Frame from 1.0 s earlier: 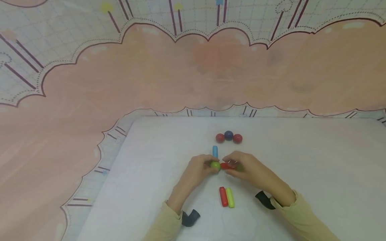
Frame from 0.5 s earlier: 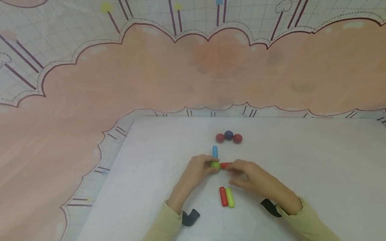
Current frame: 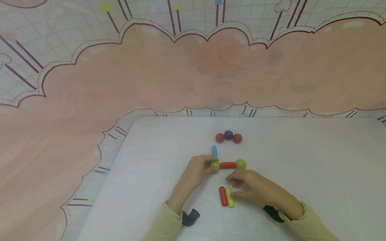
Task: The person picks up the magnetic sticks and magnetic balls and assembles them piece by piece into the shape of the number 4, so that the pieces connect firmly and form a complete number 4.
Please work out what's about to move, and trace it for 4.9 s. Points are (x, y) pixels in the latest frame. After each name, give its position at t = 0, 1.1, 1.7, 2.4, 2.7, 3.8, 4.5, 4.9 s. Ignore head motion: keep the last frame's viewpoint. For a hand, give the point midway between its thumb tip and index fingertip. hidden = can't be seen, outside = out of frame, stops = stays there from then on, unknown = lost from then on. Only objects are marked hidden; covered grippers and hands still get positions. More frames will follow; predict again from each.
yellow-green magnetic stick: (230, 197) (230, 197) (230, 196) (229, 192) (230, 189) (232, 171) (237, 159) (238, 156)
right hand: (224, 189) (224, 197) (224, 194) (224, 189) (224, 185) (227, 168) (231, 155) (233, 152)

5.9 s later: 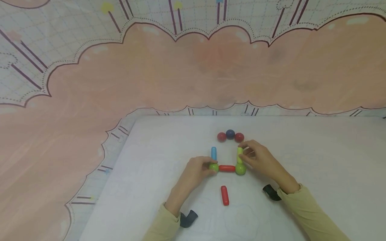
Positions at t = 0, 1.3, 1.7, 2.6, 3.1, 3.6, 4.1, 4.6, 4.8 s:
right hand: (235, 152) (235, 152) (234, 150) (226, 141) (221, 138) (217, 137) (215, 136) stops

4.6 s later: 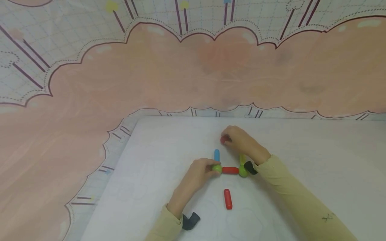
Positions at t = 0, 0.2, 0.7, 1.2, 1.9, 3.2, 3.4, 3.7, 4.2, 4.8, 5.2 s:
red magnetic ball: (224, 140) (224, 141) (222, 143) (219, 144) stops
left hand: (216, 169) (216, 169) (215, 170) (216, 170) (216, 170) (216, 170) (216, 170) (216, 170) (219, 168) (232, 169) (238, 171)
right hand: (219, 141) (218, 141) (216, 144) (213, 144) (212, 145) (218, 141) (221, 140) (224, 140) (231, 138) (237, 139) (238, 140)

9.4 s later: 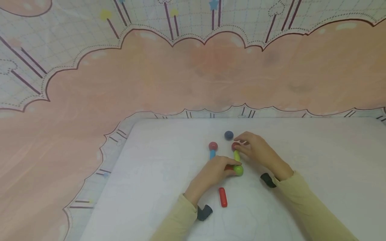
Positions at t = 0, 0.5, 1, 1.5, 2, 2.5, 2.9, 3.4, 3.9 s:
red magnetic stick: (223, 197) (223, 197) (223, 197) (223, 197) (223, 197) (223, 197) (223, 197) (226, 195) (232, 189)
right hand: (230, 146) (233, 155) (234, 171) (229, 184) (221, 195) (219, 197) (218, 198) (222, 195) (229, 190)

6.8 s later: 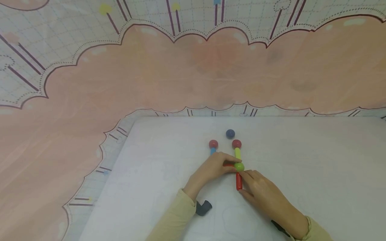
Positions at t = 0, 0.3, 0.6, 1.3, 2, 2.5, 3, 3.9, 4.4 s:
right hand: (235, 182) (235, 182) (235, 182) (240, 173) (239, 160) (236, 151) (231, 143) (224, 137) (225, 136)

